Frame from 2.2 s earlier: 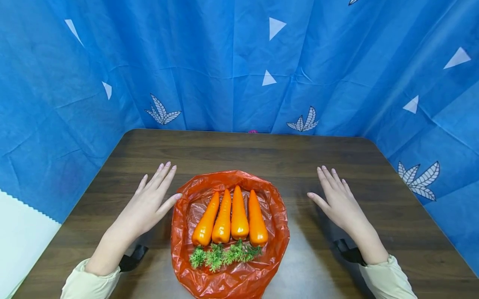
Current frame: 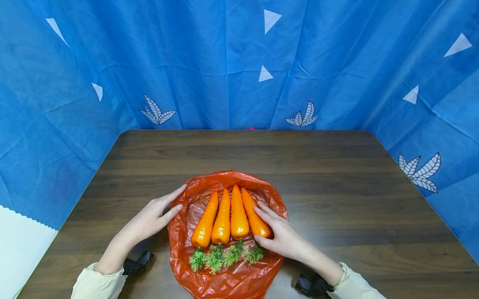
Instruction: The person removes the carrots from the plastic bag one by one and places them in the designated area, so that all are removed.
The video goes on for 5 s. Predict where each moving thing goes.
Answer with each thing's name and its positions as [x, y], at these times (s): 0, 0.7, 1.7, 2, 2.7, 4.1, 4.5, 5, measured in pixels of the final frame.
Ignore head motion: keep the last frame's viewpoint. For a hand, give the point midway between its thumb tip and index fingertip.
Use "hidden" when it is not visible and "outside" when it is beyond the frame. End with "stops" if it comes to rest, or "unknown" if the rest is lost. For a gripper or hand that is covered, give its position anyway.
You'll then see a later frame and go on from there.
orange carrot with green top: [257, 219] [257, 215] [276, 191] [296, 175] [296, 180] [292, 182] stops
right hand: [253, 224] [259, 220] [285, 196] [307, 181] [302, 186] [301, 184] [297, 181] [275, 193]

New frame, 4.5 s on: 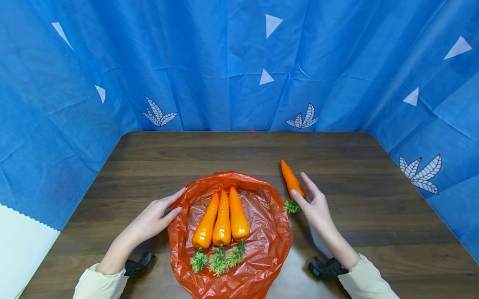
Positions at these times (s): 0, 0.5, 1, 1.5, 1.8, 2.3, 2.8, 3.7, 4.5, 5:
right hand: [297, 182] [276, 194] [256, 203] [240, 215] [235, 220] [232, 225] [236, 221] [240, 218] [244, 217] [246, 217]

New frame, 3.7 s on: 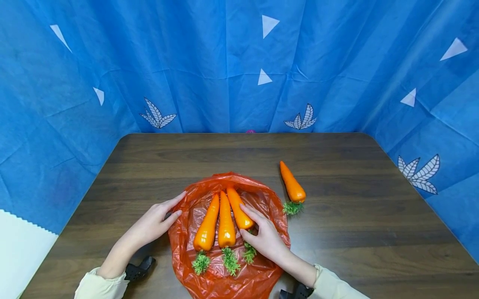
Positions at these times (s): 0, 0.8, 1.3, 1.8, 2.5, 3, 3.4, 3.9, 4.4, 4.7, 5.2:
orange carrot with green top: [240, 212] [243, 212] [243, 213] [244, 207] [260, 189] [284, 171] [299, 166] [308, 168] [310, 173] [308, 176] [307, 181]
right hand: [239, 219] [244, 218] [245, 218] [248, 213] [266, 195] [289, 176] [304, 170] [313, 172] [315, 178] [314, 180] [312, 185]

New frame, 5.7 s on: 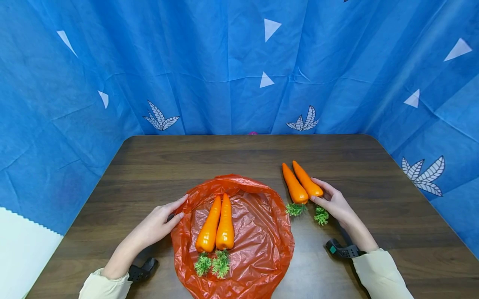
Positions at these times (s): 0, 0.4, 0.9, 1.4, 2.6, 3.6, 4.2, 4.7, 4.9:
right hand: [312, 189] [312, 188] [314, 186] [321, 179] [269, 178] [226, 212] [226, 216] [226, 219] [227, 220]

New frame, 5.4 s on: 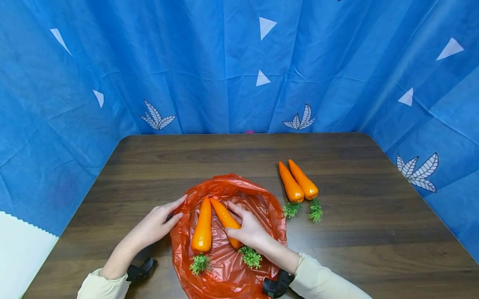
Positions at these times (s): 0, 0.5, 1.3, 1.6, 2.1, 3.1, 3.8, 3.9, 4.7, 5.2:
orange carrot with green top: [229, 225] [229, 225] [235, 220] [237, 216] [242, 208] [264, 189] [291, 179] [294, 179] [318, 174] [323, 173]
right hand: [224, 217] [224, 217] [231, 212] [233, 208] [239, 199] [265, 181] [293, 171] [296, 170] [321, 167] [325, 167]

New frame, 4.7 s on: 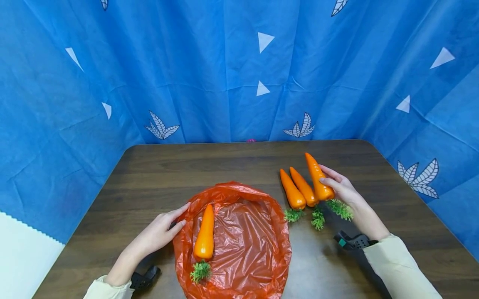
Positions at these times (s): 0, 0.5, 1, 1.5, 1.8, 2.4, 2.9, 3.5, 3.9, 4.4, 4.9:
right hand: [322, 173] [326, 172] [326, 175] [325, 177] [324, 178] [324, 178] [322, 179] [320, 179] [325, 177] [333, 176] [328, 170]

